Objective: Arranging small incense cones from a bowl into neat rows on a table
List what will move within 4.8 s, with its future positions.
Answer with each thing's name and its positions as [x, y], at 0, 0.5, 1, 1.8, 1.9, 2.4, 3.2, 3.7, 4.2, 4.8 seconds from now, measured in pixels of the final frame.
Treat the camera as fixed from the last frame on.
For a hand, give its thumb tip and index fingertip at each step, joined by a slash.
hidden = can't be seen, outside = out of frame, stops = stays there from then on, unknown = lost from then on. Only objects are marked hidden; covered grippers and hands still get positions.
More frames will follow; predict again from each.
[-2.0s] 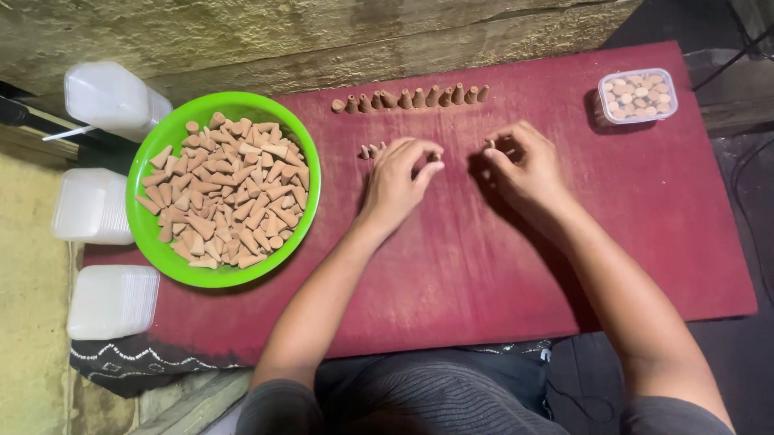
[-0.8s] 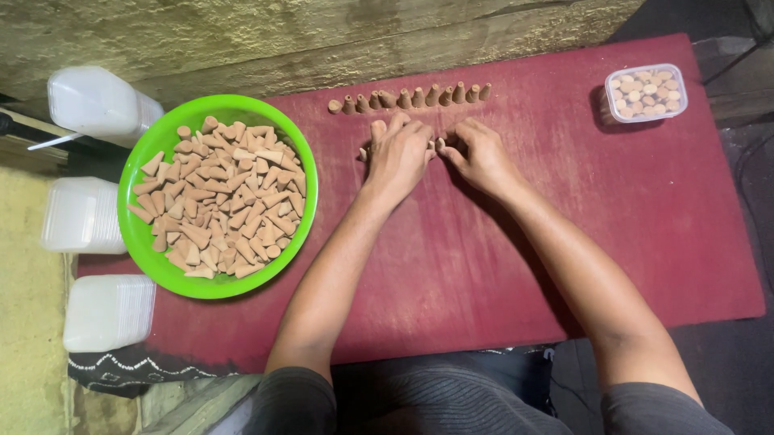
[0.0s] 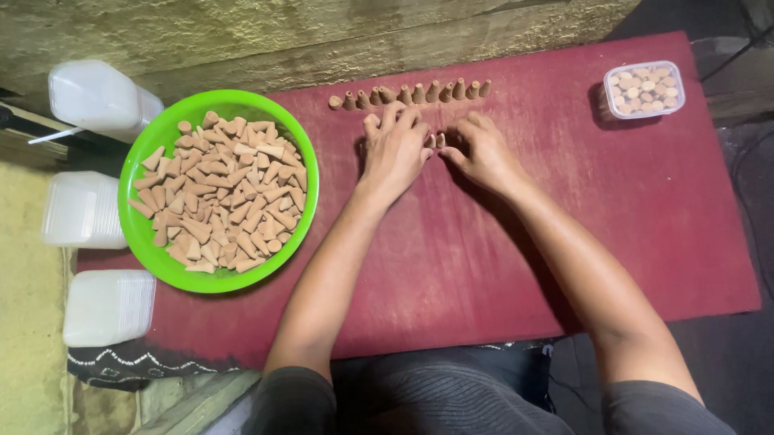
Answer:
left hand: [430, 154]/[427, 138] [436, 147]/[433, 142] [393, 183]/[385, 180] [169, 253]/[143, 217] [159, 254]/[128, 220] [195, 224]/[195, 210] [152, 182]/[152, 162] [114, 235]/[105, 210] [115, 234]/[110, 212] [128, 251]/[107, 232]
right hand: [443, 154]/[448, 136] [447, 148]/[452, 137] [466, 137]/[461, 124] [183, 236]/[170, 177] [180, 241]/[151, 192] [275, 174]/[262, 169] [265, 183]/[257, 174] [206, 211]/[159, 201] [249, 169]/[232, 164] [290, 218]/[284, 208]

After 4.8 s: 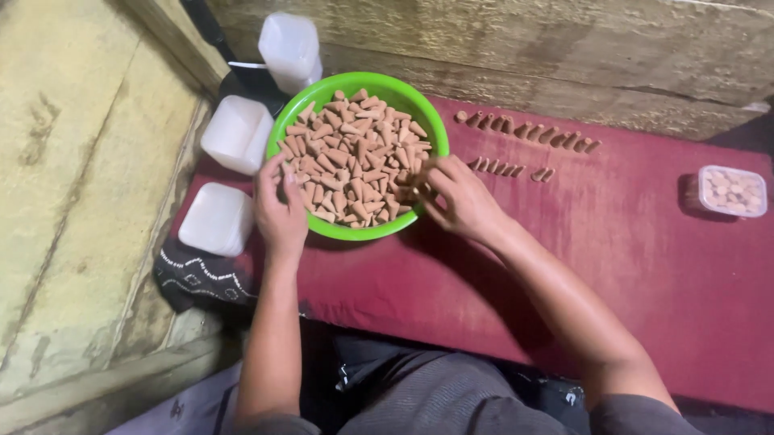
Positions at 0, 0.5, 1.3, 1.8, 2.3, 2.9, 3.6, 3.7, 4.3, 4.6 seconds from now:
small pale incense cone: hidden [446, 240] [574, 175] [590, 176] [589, 179] [501, 173] [338, 171] [338, 172] [333, 164] [349, 164]
small tan incense cone: hidden [592, 247] [602, 188] [599, 180] [591, 182] [572, 184] [393, 112] hidden hidden hidden
small tan incense cone: hidden hidden hidden hidden hidden hidden hidden hidden [383, 138] [363, 159]
left hand: [286, 175]/[282, 153] [452, 244]/[459, 226] [571, 181]/[576, 171] [590, 176]/[606, 166] [590, 180]/[613, 165] [501, 179]/[513, 168] [340, 179]/[338, 168] [339, 179]/[338, 167] [331, 170]/[339, 153] [347, 170]/[350, 157]
right hand: [418, 195]/[419, 185] [583, 250]/[593, 248] [600, 194]/[603, 180] [601, 185]/[610, 165] [597, 187]/[608, 168] [567, 192]/[571, 174] [407, 118]/[395, 108] [390, 116]/[385, 110] [385, 145]/[378, 133] [357, 166]/[358, 147]

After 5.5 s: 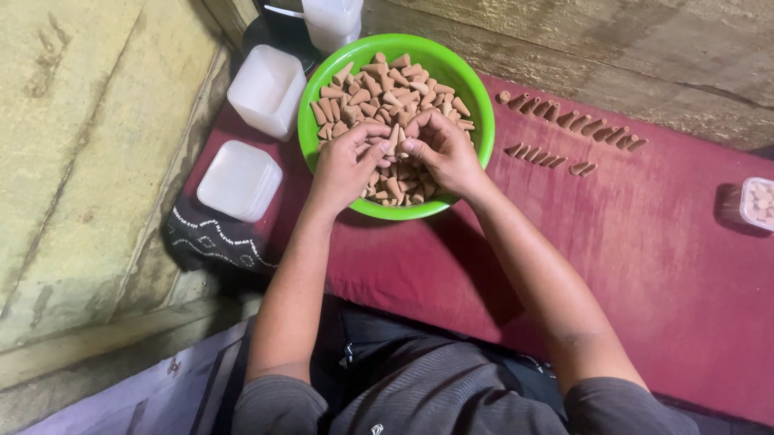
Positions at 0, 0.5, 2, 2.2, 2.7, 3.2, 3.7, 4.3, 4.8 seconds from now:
small pale incense cone: [392, 140] [393, 142] [498, 242] [550, 235] [613, 174] [593, 172] [591, 173] [599, 172] [599, 172]
small tan incense cone: [402, 141] [402, 142] [567, 248] [612, 243] [635, 201] [615, 180] [596, 177] [609, 175] [609, 175]
left hand: [383, 142]/[392, 131] [388, 142]/[394, 130] [492, 248]/[496, 236] [540, 243]/[549, 233] [606, 182]/[613, 177] [589, 179]/[591, 174] [580, 181]/[584, 176] [585, 186]/[598, 168] [441, 190]/[456, 182]
right hand: [402, 143]/[405, 131] [405, 142]/[407, 130] [567, 253]/[568, 241] [616, 243]/[620, 236] [633, 204]/[643, 198] [612, 184]/[624, 177] [591, 184]/[601, 176] [610, 186]/[621, 171] [559, 212]/[551, 207]

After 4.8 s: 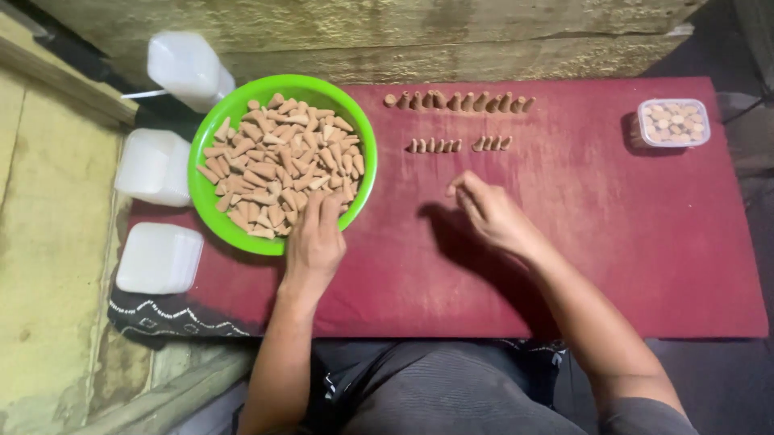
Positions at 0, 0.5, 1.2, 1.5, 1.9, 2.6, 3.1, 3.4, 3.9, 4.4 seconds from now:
small pale incense cone: hidden hidden hidden hidden hidden [315, 138] [325, 121] [325, 120] [327, 116] [320, 126]
small tan incense cone: hidden hidden hidden hidden hidden hidden hidden hidden [289, 158] [306, 130]
left hand: [334, 213]/[344, 201] [236, 231]/[242, 199] [224, 232]/[226, 204] [233, 233]/[234, 206] [238, 232]/[239, 200] [298, 162]/[286, 156] [300, 193]/[307, 172] [344, 195]/[324, 179] [306, 163]/[310, 159] [303, 141]/[309, 126]
right hand: [459, 197]/[450, 195] [291, 143]/[283, 110] [233, 133]/[225, 127] [228, 124]/[242, 107] [268, 152]/[256, 143] [321, 142]/[316, 130] [329, 123]/[323, 114] [329, 121]/[323, 112] [328, 119]/[331, 119] [321, 133]/[320, 123]

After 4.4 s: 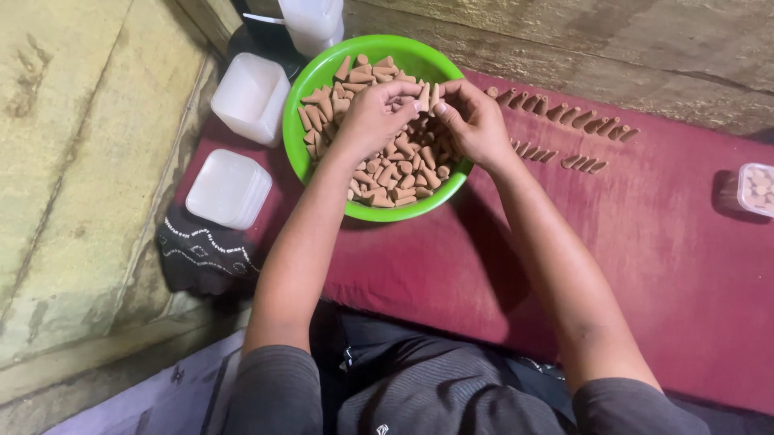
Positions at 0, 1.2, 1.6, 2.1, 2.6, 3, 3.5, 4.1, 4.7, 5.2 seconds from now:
small pale incense cone: [434, 98] [449, 101] [446, 100] [438, 103] [435, 100] [442, 91] [439, 93] [446, 93] [550, 242] [620, 243]
small pale incense cone: hidden hidden hidden hidden [369, 122] [430, 92] [430, 94] [423, 89] [473, 234] [544, 220]
left hand: [419, 108]/[426, 95] [385, 144]/[382, 99] [363, 147]/[378, 137] [341, 172]/[347, 175] [363, 127]/[378, 122] [429, 100]/[441, 93] [426, 100]/[435, 83] [423, 97]/[432, 89] [473, 240]/[477, 227] [540, 227]/[547, 216]
right hand: [434, 106]/[434, 95] [449, 102]/[454, 100] [442, 104]/[450, 101] [438, 106]/[444, 105] [432, 105]/[433, 94] [441, 99]/[444, 82] [443, 98]/[449, 92] [444, 96]/[443, 88] [541, 245]/[545, 238] [605, 248]/[619, 239]

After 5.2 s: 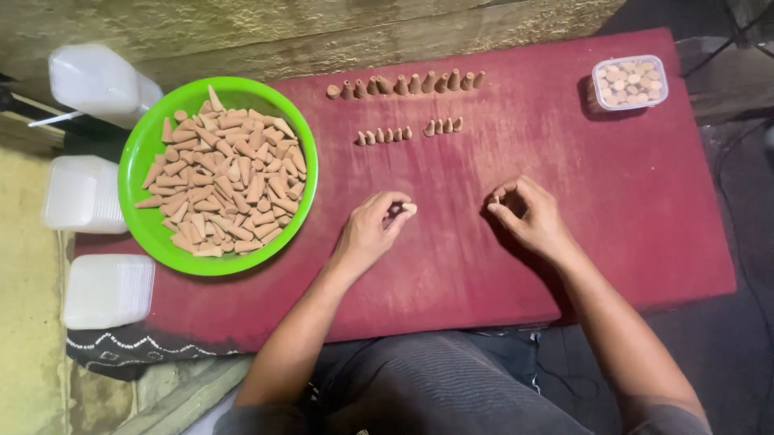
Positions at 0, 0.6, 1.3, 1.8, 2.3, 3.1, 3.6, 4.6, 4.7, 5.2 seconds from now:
small pale incense cone: [496, 199] [490, 123] [479, 124] stops
small pale incense cone: [409, 208] [471, 122] stops
left hand: [410, 215]/[410, 204] [474, 132]/[471, 123] [467, 136]/[464, 130] [464, 139]/[463, 128] [435, 143]/[423, 143] [222, 256]/[227, 249] [220, 262]/[224, 251] [222, 127]/[231, 117] [224, 128]/[233, 120] [229, 129]/[237, 126]
right hand: [488, 207]/[497, 194] [484, 133]/[492, 118] [475, 133]/[482, 122] [476, 137]/[480, 122] [498, 135]/[504, 134] [322, 184]/[328, 179] [281, 120]/[272, 114] [242, 122]/[236, 112] stops

